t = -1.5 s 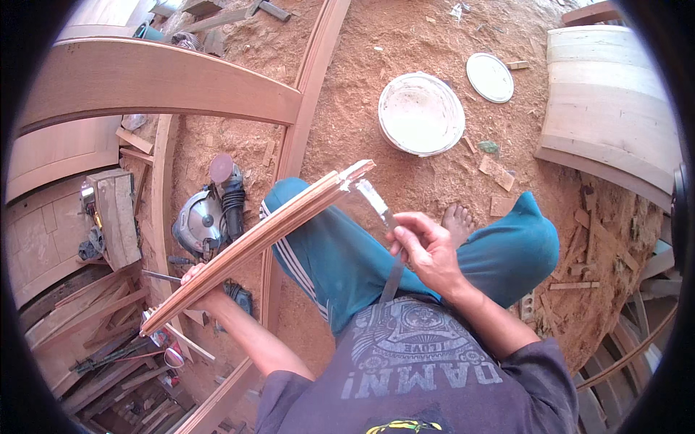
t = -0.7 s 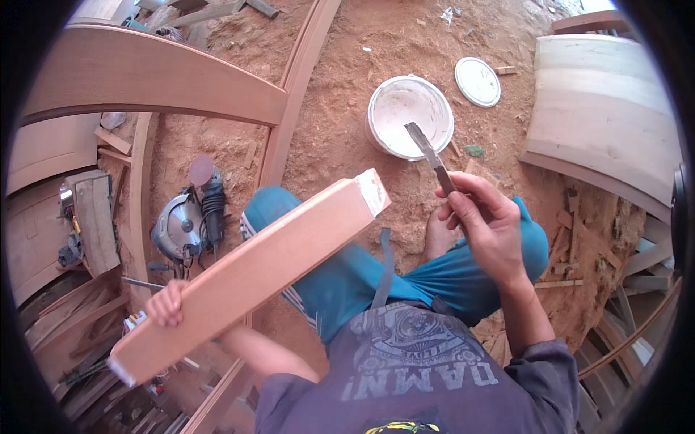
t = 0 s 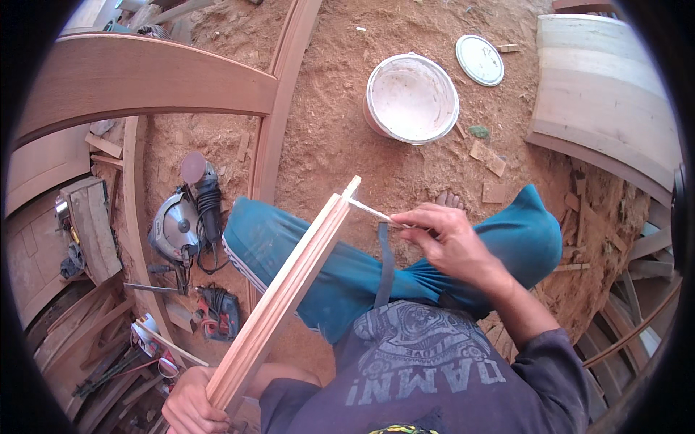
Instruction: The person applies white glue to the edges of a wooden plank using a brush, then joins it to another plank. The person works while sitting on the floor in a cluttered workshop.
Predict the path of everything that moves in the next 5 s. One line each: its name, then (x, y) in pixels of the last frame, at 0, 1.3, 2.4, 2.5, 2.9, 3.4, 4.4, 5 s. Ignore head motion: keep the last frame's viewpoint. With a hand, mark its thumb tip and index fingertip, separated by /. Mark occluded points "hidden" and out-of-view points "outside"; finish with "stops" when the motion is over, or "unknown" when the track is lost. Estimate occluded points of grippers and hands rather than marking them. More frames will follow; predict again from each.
grooved wooden rail with tenon ends: (282, 298) (277, 289) (271, 309) (270, 308) (260, 301) (256, 280) (225, 230) (187, 250)
flat metal glue spreader: (382, 217) (419, 114) (393, 176) (385, 173) (395, 192) (398, 160) (390, 102) (433, 82)
left hand: outside (155, 413)/(199, 414) (175, 421)/(211, 417) (175, 419)/(210, 416) (171, 391)/(187, 391) (164, 340)/(175, 351) (144, 341)/(144, 317) (145, 308)/(148, 288)
right hand: (405, 235)/(394, 219) (437, 116)/(426, 117) (413, 185)/(400, 175) (404, 181)/(391, 170) (417, 183)/(402, 181) (417, 170)/(401, 162) (405, 113)/(392, 99) (450, 92)/(442, 83)

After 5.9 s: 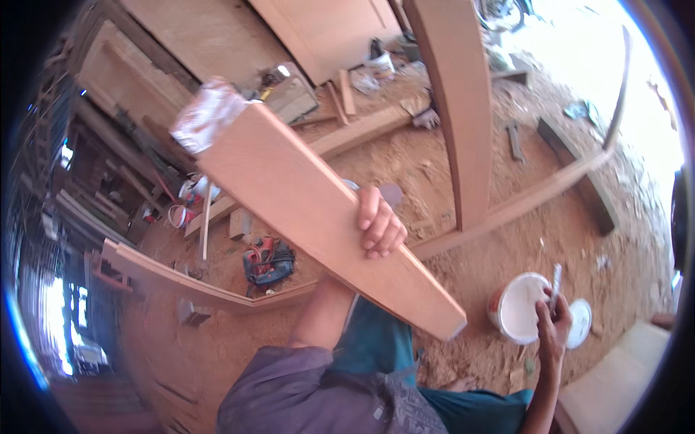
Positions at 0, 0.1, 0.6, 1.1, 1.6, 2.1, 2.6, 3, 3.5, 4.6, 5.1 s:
grooved wooden rail with tenon ends: (320, 217) (315, 223) (384, 237) (372, 236) (351, 237) (364, 223) (365, 227) (391, 219) (430, 223) (460, 236) (460, 236)
flat metal glue spreader: (555, 295) (539, 290) (544, 297) (542, 293) (539, 284) (534, 280) (538, 284) (529, 291) (529, 305) (517, 308) (517, 308)
left hand: (349, 202)/(357, 225) (337, 198)/(345, 224) (282, 183)/(281, 188) (265, 216)/(264, 214) (246, 193)/(256, 235) (295, 180)/(285, 185) (301, 191)/(291, 197) (315, 190)/(312, 193) (217, 195)/(272, 150) (342, 228)/(329, 211) (383, 253)/(375, 257)
right hand: (538, 303)/(543, 292) (521, 304)/(526, 292) (527, 304)/(528, 299) (526, 299)/(527, 296) (525, 290)/(526, 285) (521, 284)/(522, 284) (527, 285)/(529, 287) (515, 295)/(519, 293) (522, 304)/(523, 304) (613, 332)/(615, 329) unknown

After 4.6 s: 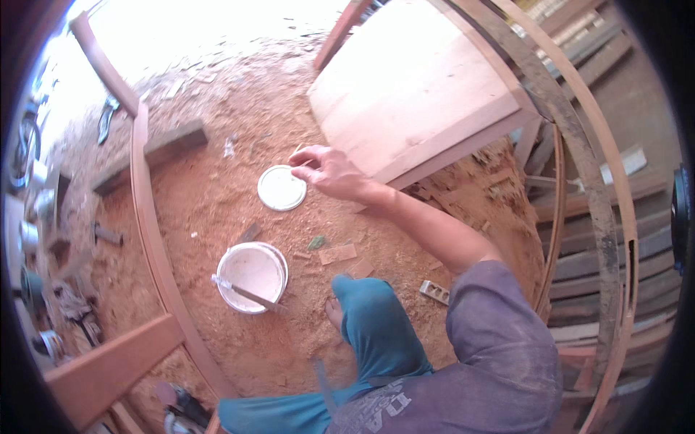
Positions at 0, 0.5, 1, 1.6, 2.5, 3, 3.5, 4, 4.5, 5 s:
small narrow raised wooden panel: hidden hidden (432, 32) (432, 32) (432, 32) (463, 103) (497, 215) (503, 183) (485, 97) (449, 92)
large pale wooden panel: (413, 87) (413, 87) (390, 66) (338, 76) (370, 48) (381, 60) (388, 71) (397, 85) stops
large pale wooden panel: hidden hidden hidden (420, 36) (389, 56) (410, 6) (425, 14) (488, 61) (488, 61) hidden
left hand: outside outside (187, 354)/(180, 334) (415, 73)/(358, 50) (451, 84)/(409, 40) (468, 94)/(427, 52) (487, 91)/(442, 59) (418, 119)/(377, 128) (401, 166)/(395, 201) (368, 225)/(358, 230)
right hand: (292, 171)/(292, 162) (496, 125)/(520, 104) (480, 115)/(484, 110) (449, 96)/(440, 108) (397, 61)/(412, 76) (469, 148)/(489, 165) (517, 251)/(534, 263) (543, 241)/(547, 248) (568, 228)/(547, 196) (589, 117)/(518, 114)

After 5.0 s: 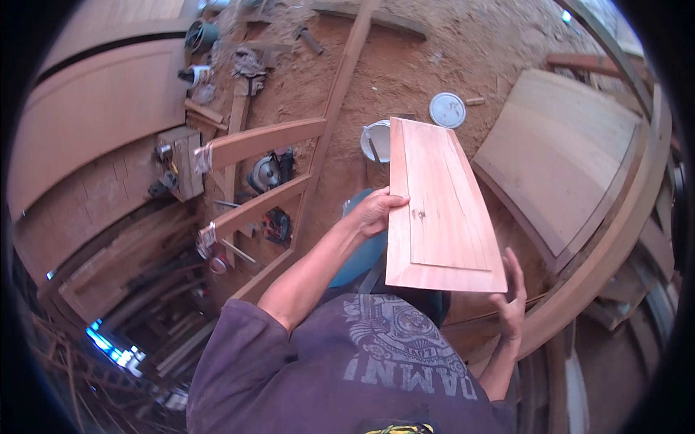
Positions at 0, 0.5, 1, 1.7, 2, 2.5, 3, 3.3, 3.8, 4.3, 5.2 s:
grooved wooden rail with tenon ends: (255, 208) (255, 208) (255, 208) (257, 205) (246, 219) (233, 261) (246, 271) (237, 267) stops
small narrow raised wooden panel: (440, 206) (341, 227) (259, 237) (237, 213) (245, 204) (230, 207) (234, 197) (239, 194) (235, 196) (246, 188) (242, 191)
left hand: (407, 197)/(416, 191) (334, 223)/(348, 209) (285, 225)/(299, 215) (256, 213)/(241, 203) (242, 225)/(235, 214) (232, 280)/(223, 269) (241, 287)/(240, 277) (228, 284)/(235, 272) (235, 283)/(235, 271) stops
right hand: (494, 294)/(509, 251) (465, 225)/(468, 195) (302, 269)/(274, 244) (257, 206)/(246, 196) (258, 197)/(249, 188) (240, 201)/(234, 198) (245, 189)/(239, 189) (249, 189)/(241, 187) (241, 191)/(237, 190) (252, 183)/(249, 182) (246, 185)/(244, 184)

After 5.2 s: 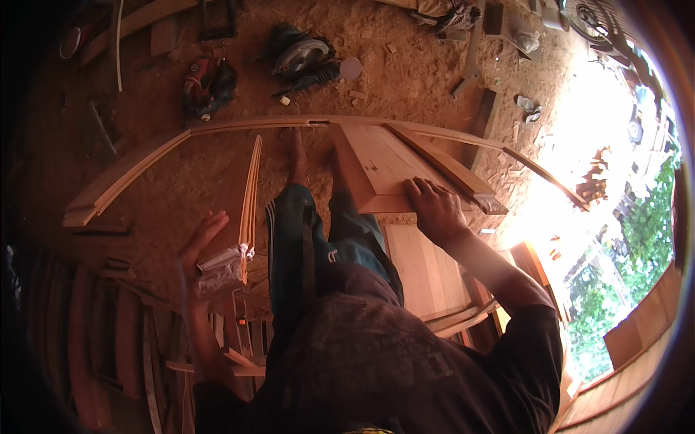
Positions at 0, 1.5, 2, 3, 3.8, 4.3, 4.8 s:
grooved wooden rail with tenon ends: (233, 212) (271, 191) (310, 188) (331, 173) (328, 166) (327, 151) (328, 153)
left hand: (237, 259)/(223, 217) (271, 244)/(265, 198) (303, 238)/(310, 192) (330, 219)/(337, 178) (309, 179)/(300, 149) (329, 159)/(342, 164) (333, 159)/(351, 162)
right hand: (419, 202)/(410, 184) (415, 184)/(410, 176) (410, 190)/(406, 179) (410, 195)/(406, 184) (406, 189)/(405, 179) (300, 192)/(307, 160) (302, 200)/(312, 175)

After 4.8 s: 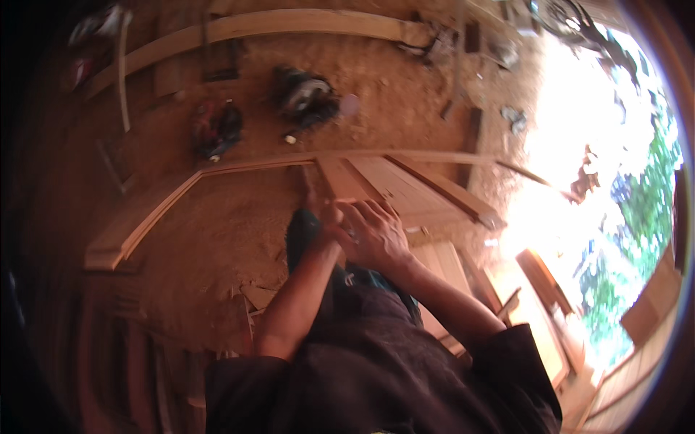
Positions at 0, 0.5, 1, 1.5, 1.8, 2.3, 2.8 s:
grooved wooden rail with tenon ends: (343, 187) (338, 191) (324, 198) (317, 199) (319, 192) (336, 175) (336, 175)
left hand: (347, 191)/(362, 192) (328, 174)/(325, 173) (315, 159)/(317, 159) (281, 154)/(303, 156) (271, 175)/(283, 164) (288, 242)/(282, 234) (231, 230)/(228, 221)
right hand: (332, 230)/(339, 208) (421, 229)/(413, 224) (489, 159)/(462, 145) (473, 183)/(457, 180) (407, 268)/(402, 274) (403, 276)/(398, 272) (360, 303)/(356, 298)

